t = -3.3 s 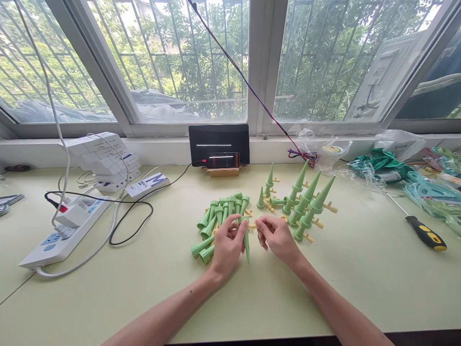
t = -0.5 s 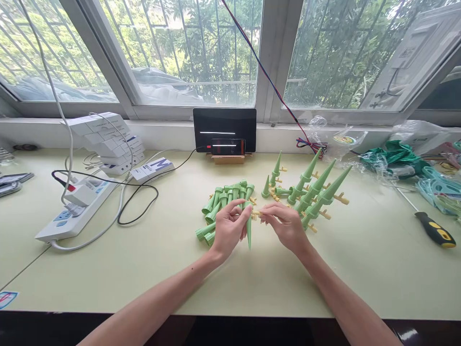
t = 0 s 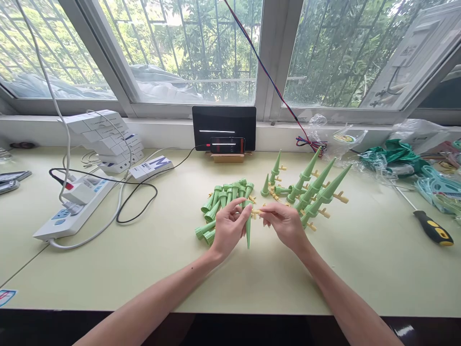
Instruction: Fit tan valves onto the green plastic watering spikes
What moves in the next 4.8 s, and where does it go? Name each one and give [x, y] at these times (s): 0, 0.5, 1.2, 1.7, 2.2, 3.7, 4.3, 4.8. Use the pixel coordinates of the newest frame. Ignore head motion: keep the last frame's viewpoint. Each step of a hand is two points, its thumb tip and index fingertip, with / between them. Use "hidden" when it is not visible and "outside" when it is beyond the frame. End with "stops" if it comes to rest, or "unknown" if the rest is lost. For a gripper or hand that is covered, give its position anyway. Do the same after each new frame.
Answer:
right hand: [262, 212]/[259, 215] [263, 209]/[266, 225] [261, 213]/[258, 212] [261, 215]/[258, 218] [260, 214]/[258, 216] [263, 206]/[262, 224] [261, 209]/[261, 216] [262, 206]/[267, 222]

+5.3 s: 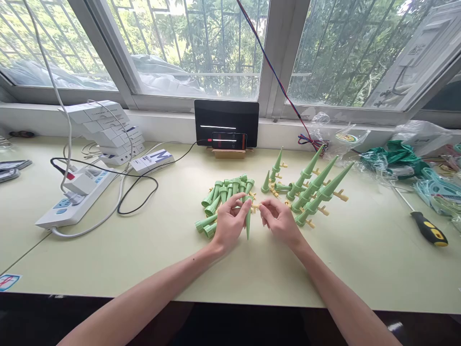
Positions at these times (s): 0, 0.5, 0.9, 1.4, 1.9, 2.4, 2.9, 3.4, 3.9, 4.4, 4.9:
left hand: [253, 202]/[249, 198] [253, 203]/[251, 199] [251, 200]/[248, 197] [253, 203]/[251, 198] [251, 200]/[248, 197] [253, 202]/[250, 198] [252, 202]/[249, 197] [251, 201]/[248, 198] [252, 202]/[249, 199] [258, 207]/[252, 195] [260, 209]/[253, 195]

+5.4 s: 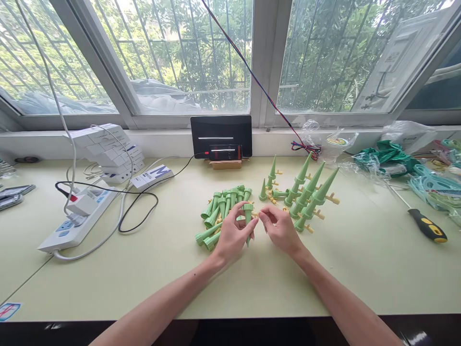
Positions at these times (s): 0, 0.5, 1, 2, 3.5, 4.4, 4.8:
green plastic watering spike: [249, 222] [248, 221] [249, 221] [252, 222] [254, 214] [277, 201] [272, 192]
left hand: [258, 218]/[250, 204] [257, 218]/[250, 204] [258, 219]/[251, 204] [260, 225]/[255, 206] [254, 218]/[254, 213] [255, 219]/[255, 216] [255, 220]/[255, 218]
right hand: [259, 212]/[261, 221] [259, 213]/[262, 223] [259, 212]/[263, 225] [257, 212]/[257, 209] [255, 216]/[259, 205] [274, 201]/[278, 192] [268, 193]/[269, 183]

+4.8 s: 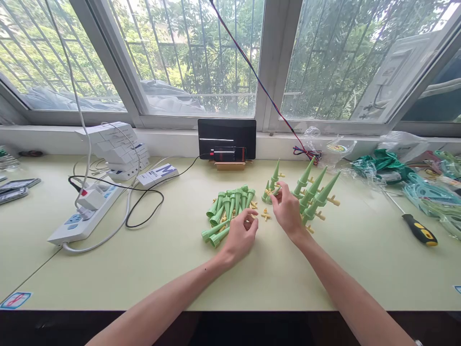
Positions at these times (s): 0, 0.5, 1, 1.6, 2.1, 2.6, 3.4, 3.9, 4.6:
green plastic watering spike: [276, 193] [269, 196] [266, 198] hidden hidden hidden hidden hidden hidden
green plastic watering spike: hidden hidden hidden [241, 214] [241, 214] [241, 214] [258, 209] [258, 208] [257, 216]
left hand: [260, 219]/[260, 217] [261, 220]/[261, 218] [261, 221]/[261, 219] [265, 237]/[267, 239] [268, 262]/[270, 266] [268, 261]/[272, 266] [264, 238]/[269, 239] [256, 216]/[253, 208] [261, 217]/[256, 205]
right hand: [272, 194]/[273, 184] [265, 198]/[264, 189] [263, 199]/[262, 195] [266, 200]/[264, 203] [245, 223]/[240, 218] [249, 223]/[246, 221] [257, 207]/[259, 208] [260, 203]/[261, 207] [260, 200]/[266, 215]

